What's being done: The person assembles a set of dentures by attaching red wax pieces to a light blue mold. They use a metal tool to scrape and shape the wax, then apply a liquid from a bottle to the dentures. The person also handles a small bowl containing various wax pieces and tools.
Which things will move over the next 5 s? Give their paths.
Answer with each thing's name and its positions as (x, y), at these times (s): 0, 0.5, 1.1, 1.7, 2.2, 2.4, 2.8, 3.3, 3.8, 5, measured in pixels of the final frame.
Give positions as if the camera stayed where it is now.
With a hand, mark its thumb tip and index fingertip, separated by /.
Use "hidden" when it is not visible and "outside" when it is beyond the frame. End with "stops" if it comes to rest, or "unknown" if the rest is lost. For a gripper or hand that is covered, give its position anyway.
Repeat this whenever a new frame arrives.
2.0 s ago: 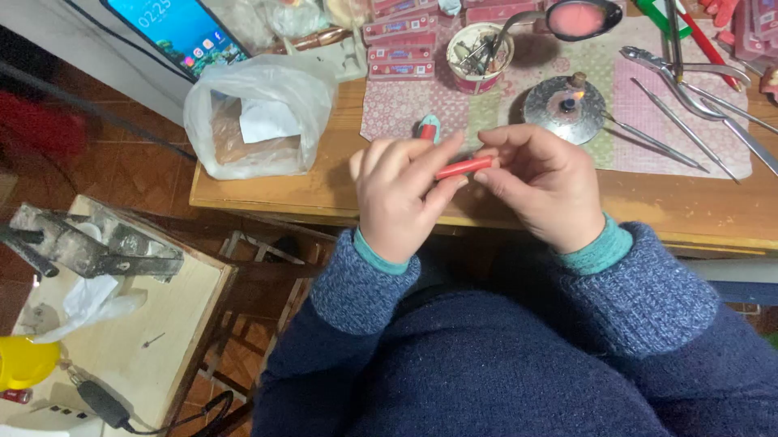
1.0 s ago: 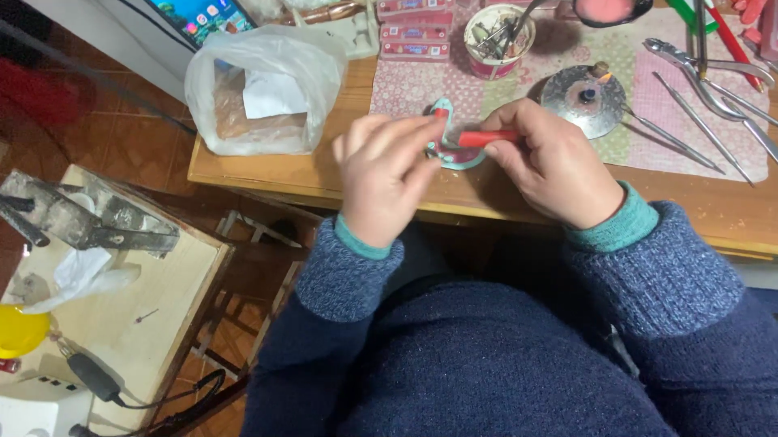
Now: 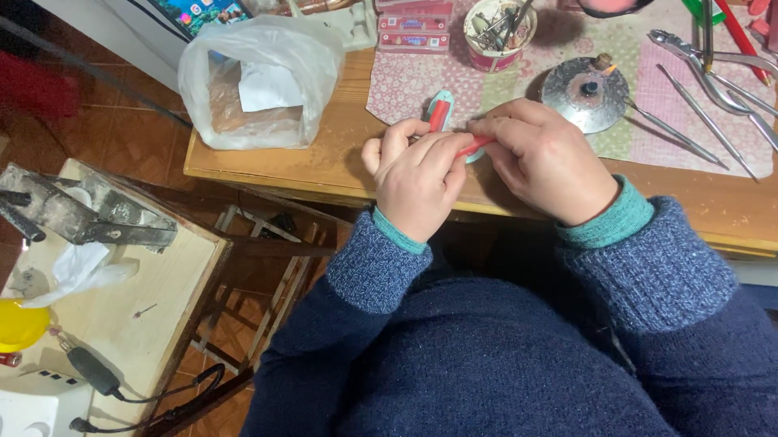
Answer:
long red wax stick: (475, 143) (477, 147) (600, 185) (601, 183) (586, 179) (585, 179) (585, 178) (588, 176) (589, 175) (571, 179)
flat steel wax knife: (766, 131) (766, 131) (766, 131) (737, 115) (737, 142) (596, 194) (580, 189) (577, 190) (579, 190) (727, 146)
left hand: (460, 158)/(469, 138) (467, 156)/(474, 139) (594, 192)/(600, 177) (589, 190)/(586, 182) (584, 183)/(568, 183) (582, 185)/(561, 184) (582, 184)/(566, 183) (579, 185)/(569, 180) (581, 184)/(572, 178) (578, 184)/(570, 173)
right hand: (488, 150)/(475, 126) (497, 158)/(488, 132) (599, 192)/(597, 182) outside (762, 177)/outside (634, 209)/(648, 198) (618, 225)/(601, 190) (617, 238)/(600, 188) (617, 236)/(598, 192) (739, 153)/(763, 149)

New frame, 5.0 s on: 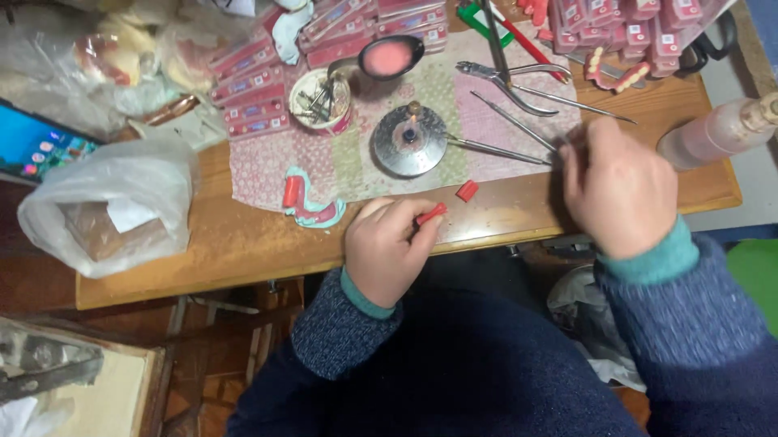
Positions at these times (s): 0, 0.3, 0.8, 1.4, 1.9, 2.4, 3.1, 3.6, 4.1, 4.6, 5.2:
long red wax stick: (430, 215) (432, 217) (443, 233) (448, 243) (452, 245) (458, 229) (454, 229) (450, 228) (446, 227) (424, 229) (430, 109)
flat steel wax knife: (564, 141) (583, 118) (601, 130) stops
left hand: (438, 217)/(428, 210) (441, 226)/(429, 209) (453, 235)/(448, 219) (466, 243)/(458, 231) (466, 243)/(447, 242) (465, 242)/(450, 217) (456, 236)/(445, 219) (455, 236)/(443, 218) (446, 240)/(433, 224) (426, 265)/(397, 226) (330, 238)/(271, 222)
right hand: (563, 152)/(579, 145) (601, 137)/(605, 132) (465, 227)/(445, 224) (461, 230)/(449, 246) (464, 232)/(450, 248) (470, 221)/(460, 237) (466, 231)/(460, 213) (462, 227)/(455, 211) (461, 226)/(455, 206) (441, 230)/(438, 208) (438, 123)/(441, 99)

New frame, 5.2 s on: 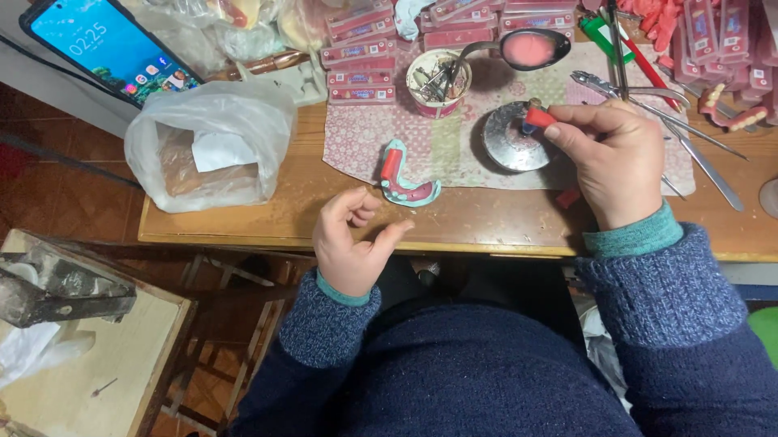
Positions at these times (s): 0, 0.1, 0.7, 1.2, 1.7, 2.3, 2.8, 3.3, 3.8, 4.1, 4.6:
long red wax stick: (541, 118) (541, 117) (540, 115) (540, 115) (440, 193) (423, 194) (429, 195) stops
left hand: (409, 223)/(362, 193) (410, 222)/(365, 192) (410, 217)/(371, 190) (412, 217)/(375, 191) (412, 222)/(383, 196) (424, 206)/(415, 188) (430, 206)/(420, 187) (427, 204)/(422, 189) (431, 209)/(424, 194) stops
right hand: (545, 133)/(556, 110) (546, 132)/(556, 109) (546, 129)/(556, 107) (546, 129)/(554, 111) (457, 191)/(457, 174) (439, 200)/(432, 185) (441, 199)/(433, 182) (443, 202)/(435, 184) (441, 205)/(435, 188) stops

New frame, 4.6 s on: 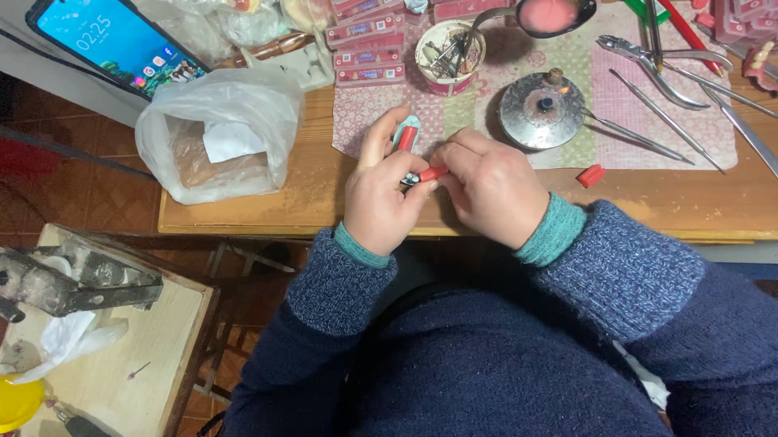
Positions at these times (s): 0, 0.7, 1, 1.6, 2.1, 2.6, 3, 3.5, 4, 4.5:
light blue dental mold: (408, 144) (408, 144) (408, 144) (408, 144) (408, 144) (408, 144) (408, 144) (408, 144) (408, 144) (411, 171)
left hand: (434, 183)/(422, 174) (432, 183)/(418, 176) (439, 191)/(425, 169) (435, 183)/(422, 173) (430, 182)/(422, 174) (431, 181)/(423, 172) (435, 188)/(419, 173) (430, 185)/(419, 174) (430, 185)/(420, 173) (431, 187)/(413, 143)
right hand: (443, 179)/(438, 165) (444, 185)/(438, 169) (450, 182)/(445, 166) (445, 183)/(438, 167) (445, 187)/(437, 170) (448, 183)/(437, 164) (444, 186)/(435, 161) (438, 184)/(434, 166) (441, 183)/(433, 165) (449, 181)/(435, 138)

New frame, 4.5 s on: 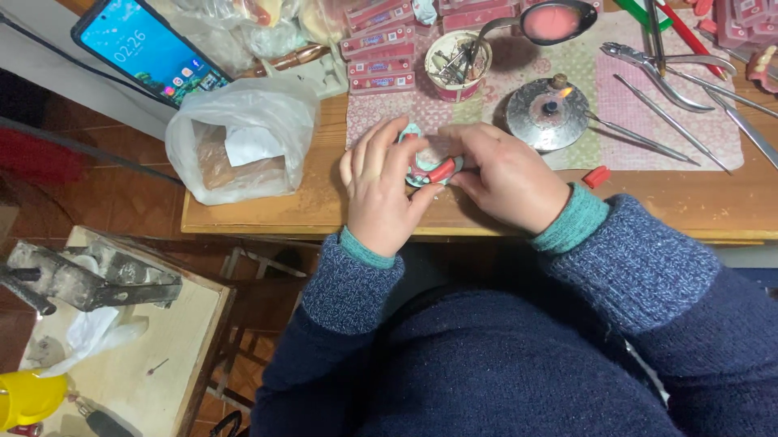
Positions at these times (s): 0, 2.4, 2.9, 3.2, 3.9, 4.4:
long red wax stick: (441, 171) outside outside outside outside outside
light blue dental mold: (421, 170) outside outside outside outside outside
left hand: (440, 187)/(422, 144) outside outside outside outside outside
right hand: (458, 181)/(443, 139) outside outside outside outside outside

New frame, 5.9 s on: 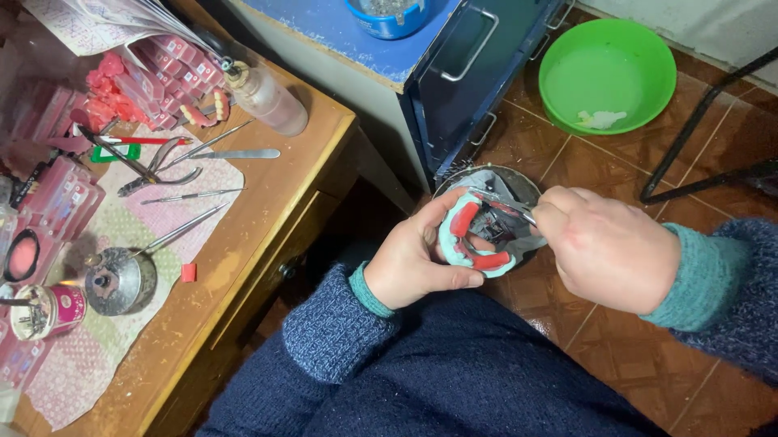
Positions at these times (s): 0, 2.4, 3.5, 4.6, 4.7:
long red wax stick: (490, 261) (75, 368) (30, 383) stops
small red wax piece: (188, 272) (188, 272) (193, 316) (211, 292) (211, 292)
light blue dental mold: (461, 246) (83, 389) (35, 408) stops
left hand: (478, 283)/(481, 188) (133, 358)/(40, 389) (148, 347)/(112, 338) outside outside
right hand: (556, 248)/(542, 227) (293, 197)/(286, 192) (163, 326)/(159, 327) (215, 178)/(232, 177) (217, 174)/(232, 173)

